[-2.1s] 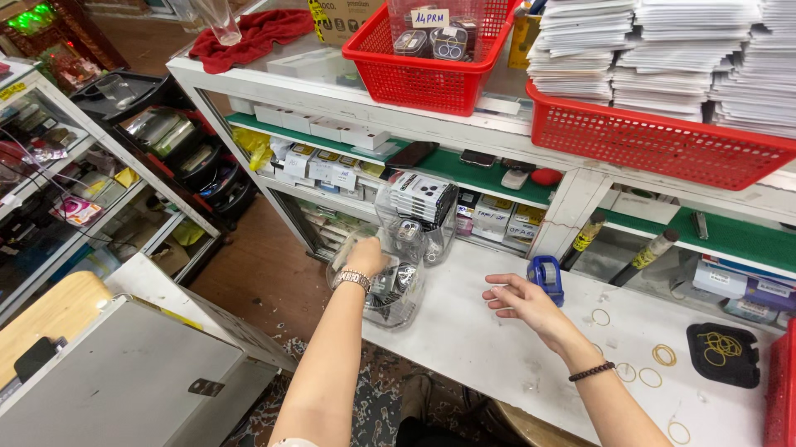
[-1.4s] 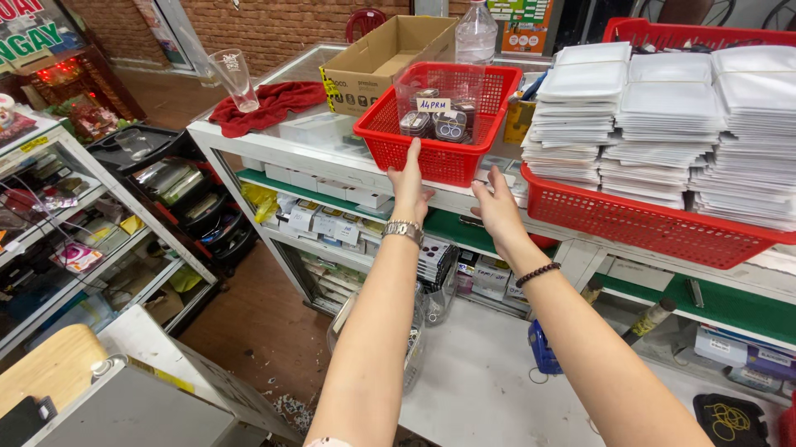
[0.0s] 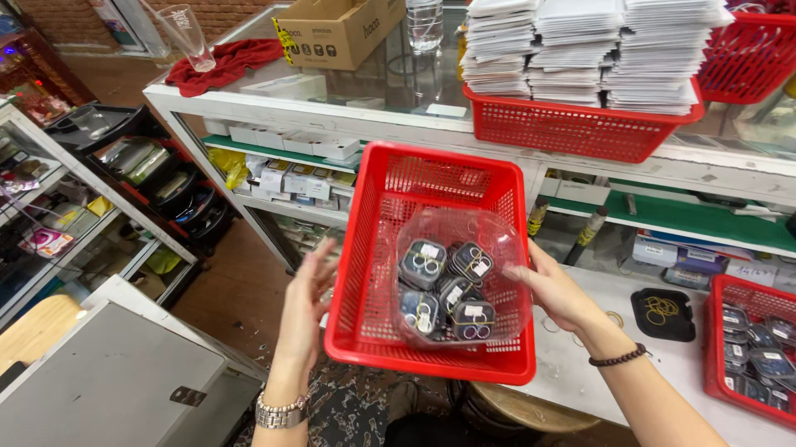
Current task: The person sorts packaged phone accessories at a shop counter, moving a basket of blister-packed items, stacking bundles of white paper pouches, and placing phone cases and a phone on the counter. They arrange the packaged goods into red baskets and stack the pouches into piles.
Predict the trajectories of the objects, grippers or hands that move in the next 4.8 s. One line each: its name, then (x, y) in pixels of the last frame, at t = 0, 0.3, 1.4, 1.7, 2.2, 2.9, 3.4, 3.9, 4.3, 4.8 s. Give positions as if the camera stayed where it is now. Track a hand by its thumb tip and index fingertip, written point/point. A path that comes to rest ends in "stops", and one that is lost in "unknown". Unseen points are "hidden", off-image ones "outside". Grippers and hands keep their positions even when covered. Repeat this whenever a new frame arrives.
red plastic basket: (433, 263) (465, 300) (461, 305) (458, 304) (453, 302) stops
clear plastic tub labelled 14PRM: (458, 278) (482, 312) (463, 309) (461, 311) (463, 300) (465, 284) stops
stack of packaged lens protectors: (471, 262) (471, 262) (471, 262) (471, 262) (471, 262) (484, 294) (484, 280) (479, 255) (505, 252) (528, 266)
left hand: (310, 261)/(336, 247) (404, 296)/(395, 279) (428, 290)/(423, 281) (423, 293)/(424, 284) (425, 279)/(423, 273) (491, 310)/(480, 298) (480, 291)/(476, 272) (469, 255)/(480, 243) (506, 273)/(496, 244) (513, 278)/(514, 253)
right hand: (507, 269)/(504, 237) (524, 304)/(521, 277) (509, 297)/(529, 278) (503, 312)/(509, 306) (524, 297)/(532, 275) (586, 281)/(581, 273) (550, 322)/(540, 316) (543, 315)/(541, 310) (546, 281)/(532, 264) (549, 285)/(554, 243)

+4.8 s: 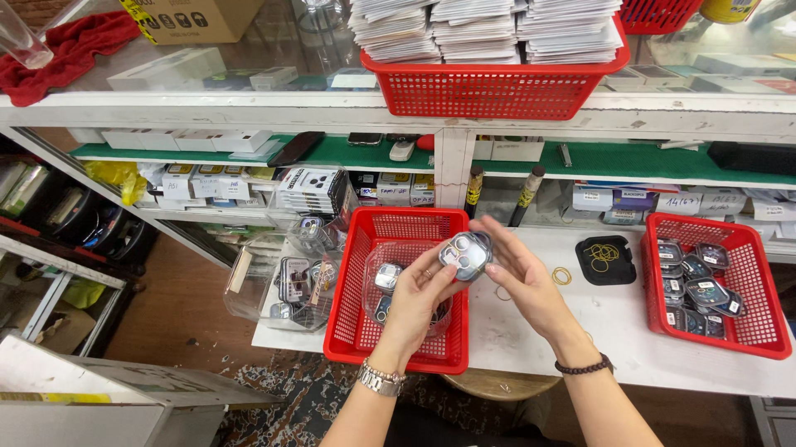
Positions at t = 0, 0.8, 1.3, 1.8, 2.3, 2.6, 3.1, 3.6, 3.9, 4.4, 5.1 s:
stack of packaged lens protectors: (465, 255) (457, 259) (465, 261) (469, 268) (461, 269) (470, 269) (450, 269) (456, 274) (464, 277) (496, 281) (492, 287)
single dark lens protector pack: hidden hidden hidden hidden hidden hidden (498, 266) (528, 298) (534, 322) stops
left hand: (454, 266)/(451, 236) (448, 267)/(442, 241) (460, 267)/(462, 247) (467, 275)/(464, 252) (444, 263)/(460, 245) (445, 263)/(458, 242) (451, 275)/(451, 250) (455, 279)/(454, 257) (462, 281)/(459, 258) (479, 275)/(488, 263) (477, 278)/(489, 266)
right hand: (490, 268)/(489, 220) (526, 215)/(523, 208) (484, 259)/(480, 256) (499, 276)/(490, 260) (525, 260)/(510, 255) (507, 271)/(497, 262) (509, 270)/(497, 255) (537, 302)/(548, 291) (543, 331)/(549, 316) (514, 281)/(513, 272) (519, 297)/(510, 276)

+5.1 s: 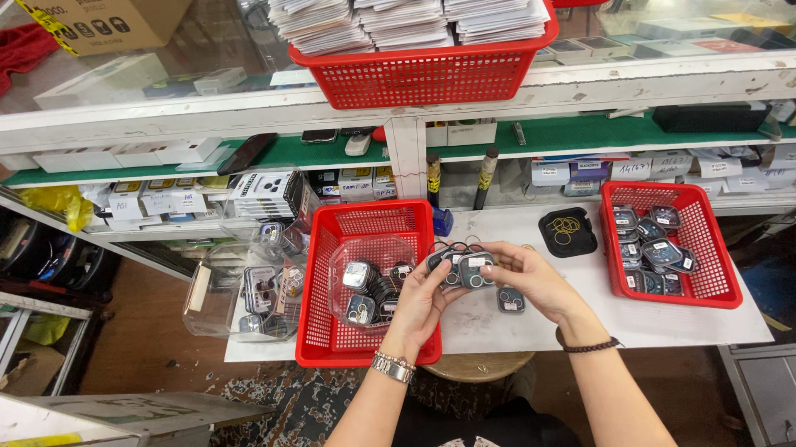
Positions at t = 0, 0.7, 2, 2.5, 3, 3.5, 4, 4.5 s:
stack of packaged lens protectors: (460, 268) (463, 263) (456, 264) (464, 259) (480, 265) (474, 273) (466, 275) (435, 257)
single dark lens protector pack: (510, 298) (510, 298) (509, 295) (480, 263) hidden hidden hidden hidden
left hand: (445, 261)/(456, 247) (424, 252)/(450, 246) (454, 261)/(453, 254) (468, 254)/(461, 246) (491, 277)/(471, 253) (467, 278)/(474, 264) (472, 282)/(471, 256) (435, 259)/(438, 245)
right hand: (488, 274)/(478, 255) (485, 261)/(479, 254) (492, 309)/(526, 281) (466, 285)/(472, 242) (500, 250)/(480, 245) (499, 253)/(489, 244) (510, 240)/(498, 227) (497, 248)/(486, 247)

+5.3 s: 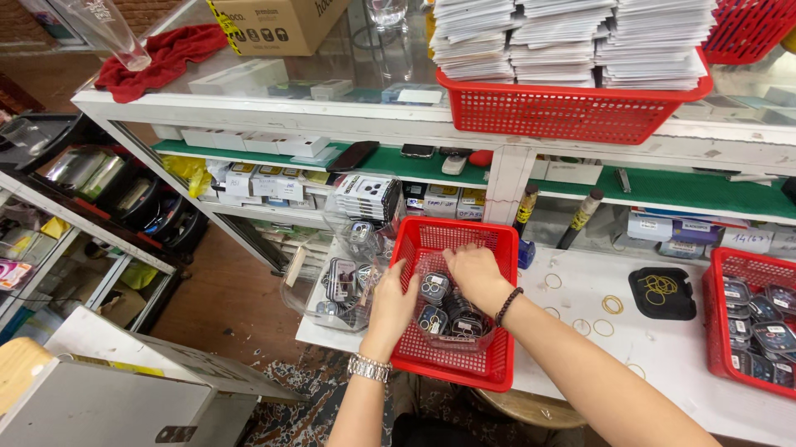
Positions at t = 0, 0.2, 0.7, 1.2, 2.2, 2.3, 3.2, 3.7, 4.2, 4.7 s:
clear plastic tub labelled 14PRM: (450, 302) (454, 300) (451, 288) (333, 135) (354, 48) stops
bundle of white paper pouches: (657, 22) (657, 22) (657, 22) (657, 22) (657, 22) (657, 22) outside outside outside (615, 331)
left hand: (415, 275)/(401, 258) (422, 290)/(409, 276) (411, 275)/(412, 269) (252, 135)/(236, 107) (444, 232)/(448, 225) (477, 239)/(481, 230) (618, 53)/(602, 37) (625, 62)/(615, 18) (647, 115)/(649, 107) (603, 318)/(565, 290)
right hand: (465, 282)/(458, 260) (463, 283)/(463, 279) (480, 324)/(491, 307) (382, 124)/(400, 121) (471, 264)/(468, 263) (487, 257)/(489, 260) outside outside outside (624, 341)/(615, 314)

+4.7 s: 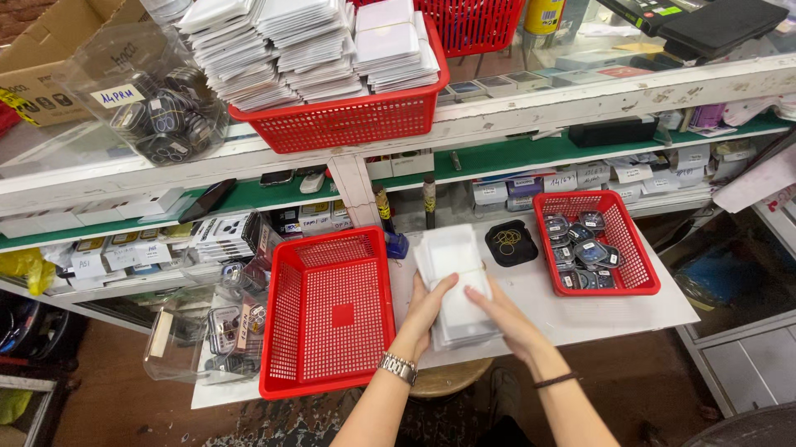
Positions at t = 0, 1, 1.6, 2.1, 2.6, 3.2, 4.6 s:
bundle of white paper pouches: (456, 283) (393, 277) (381, 274) (384, 276) (378, 279) (368, 282) (381, 278)
small bunch of yellow rubber bands: (476, 264) (476, 264) (475, 267) (506, 240) hidden hidden hidden
thin rubber band: (498, 297) (501, 281) hidden hidden hidden hidden hidden
left hand: (455, 275)/(431, 262) (361, 266)/(391, 262) (347, 265)/(380, 261) (351, 267)/(382, 260) (344, 270)/(377, 264) (337, 273)/(370, 268) (350, 265)/(377, 261)
right hand: (474, 288)/(471, 269) (489, 267)/(499, 267) (471, 264)/(480, 257) (503, 237)/(506, 229) (462, 293)/(466, 290) (426, 286)/(431, 279) (504, 232)/(516, 222)

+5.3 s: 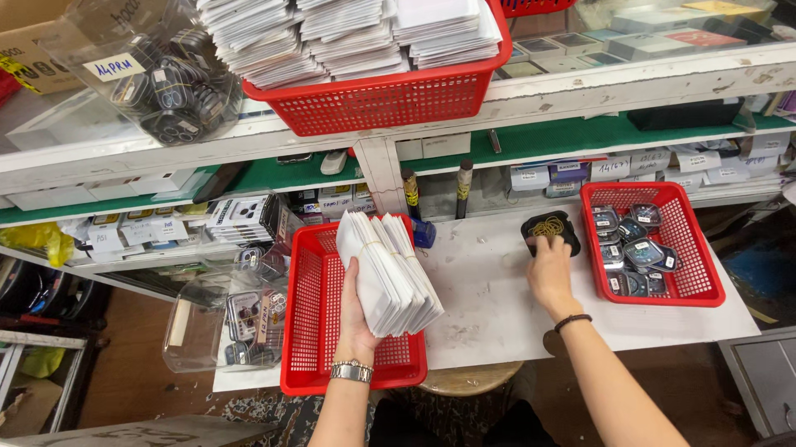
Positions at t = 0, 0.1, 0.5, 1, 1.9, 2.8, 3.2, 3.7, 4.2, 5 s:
bundle of white paper pouches: (388, 273) (392, 274) (386, 277) (385, 280) (379, 283) (371, 285) (382, 275) (391, 274) (385, 274) (388, 280)
left hand: (352, 261)/(388, 251) (357, 260)/(390, 252) (351, 265)/(385, 256) (348, 270)/(384, 258) (341, 272)/(376, 260) (333, 276)/(365, 264) (345, 261)/(378, 254) (358, 258)/(388, 253) (348, 261)/(379, 257) (351, 266)/(385, 256)
right hand: (535, 258)/(529, 236) (510, 271)/(518, 253) (462, 300)/(467, 297) (466, 328)/(467, 321) (464, 342)/(460, 330) (450, 275)/(446, 261) (448, 261)/(444, 246) (453, 233)/(447, 225) (482, 246)/(482, 231) (479, 326)/(479, 319)

